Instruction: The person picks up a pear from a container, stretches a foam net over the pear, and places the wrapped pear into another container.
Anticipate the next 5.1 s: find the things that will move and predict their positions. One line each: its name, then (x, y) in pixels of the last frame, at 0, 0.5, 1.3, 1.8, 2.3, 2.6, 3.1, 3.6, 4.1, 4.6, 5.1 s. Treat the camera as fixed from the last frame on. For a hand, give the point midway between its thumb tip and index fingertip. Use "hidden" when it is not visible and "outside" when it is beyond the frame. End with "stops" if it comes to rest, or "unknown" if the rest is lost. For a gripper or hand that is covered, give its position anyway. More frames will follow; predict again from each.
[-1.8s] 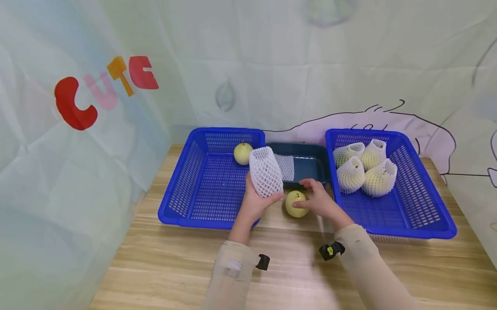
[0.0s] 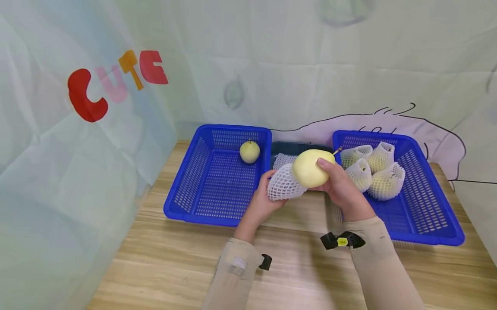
yellow pear: (313, 168) (313, 176) (314, 188) (306, 193) (304, 193) (306, 196) (298, 198) (301, 193) (300, 190) (300, 191) (317, 201)
white foam net: (285, 183) (297, 186) (296, 192) (291, 210) (300, 200) (303, 208) (299, 199) (305, 193) (303, 190) (304, 189) (320, 201)
left hand: (272, 185) (278, 180) (279, 183) (277, 181) (292, 195) (292, 194) (295, 191) (290, 193) (282, 186) (282, 184) (296, 191)

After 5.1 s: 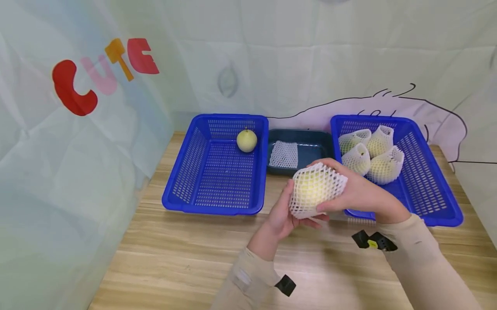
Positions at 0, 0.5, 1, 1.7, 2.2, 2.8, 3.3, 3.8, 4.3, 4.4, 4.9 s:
yellow pear: (314, 189) (374, 175) (362, 190) (359, 189) (367, 190) stops
white foam net: (317, 189) (376, 178) (362, 190) (359, 189) (367, 188) stops
left hand: (293, 180) (253, 178) (255, 183) (255, 183) (255, 183) (254, 183) (231, 130) (235, 139) stops
right hand: (305, 184) (354, 172) (341, 189) (341, 187) (329, 166) (319, 163) (324, 169) stops

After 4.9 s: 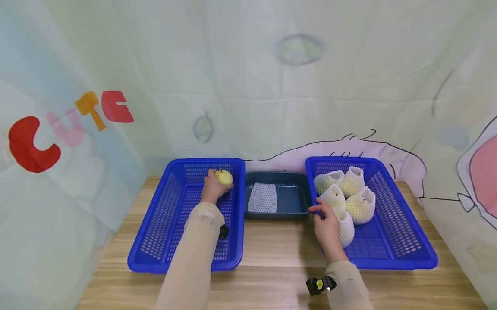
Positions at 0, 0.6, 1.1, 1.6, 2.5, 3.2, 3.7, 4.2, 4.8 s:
yellow pear: (223, 178) (243, 169) (273, 207) (280, 225) (282, 238) (280, 247) stops
white foam net: (262, 198) (262, 198) (262, 198) (262, 198) (262, 198) (262, 198) (262, 198) (253, 201) (255, 216)
left hand: (215, 177) (233, 165) (264, 202) (270, 221) (274, 235) (231, 223) (230, 226) (232, 227) (236, 212)
right hand: (303, 211) (303, 210) (304, 209) (304, 209) (304, 209) (294, 191) (265, 174) (252, 196) (256, 193)

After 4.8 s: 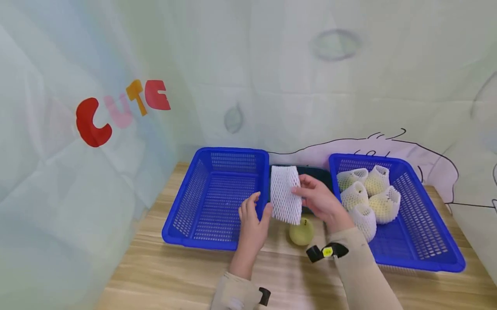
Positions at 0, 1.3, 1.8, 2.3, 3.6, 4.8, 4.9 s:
yellow pear: (301, 232) (301, 232) (301, 232) hidden (303, 221) (323, 197) (321, 199)
white foam net: (286, 195) (299, 223) (300, 217) (302, 219) (274, 200) (295, 207) (303, 215)
left hand: (260, 198) (284, 211) (257, 204) (260, 206) (265, 205) (277, 203) (282, 200)
right hand: (281, 182) (291, 209) (314, 209) (316, 208) (291, 214) (315, 193) (313, 193)

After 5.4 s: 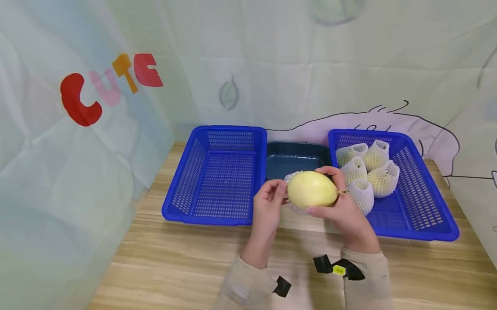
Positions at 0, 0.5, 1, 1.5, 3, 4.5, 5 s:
yellow pear: (312, 191) (312, 194) (303, 198) (296, 201) (302, 207) (312, 213) (393, 174)
white foam net: (290, 187) (286, 191) (296, 211) (294, 207) (306, 204) (317, 213) (395, 173)
left hand: (275, 184) (282, 189) (293, 199) (292, 191) (292, 198) (297, 201) (260, 188)
right hand: (301, 189) (295, 192) (300, 174) (291, 187) (314, 180) (309, 211) (376, 170)

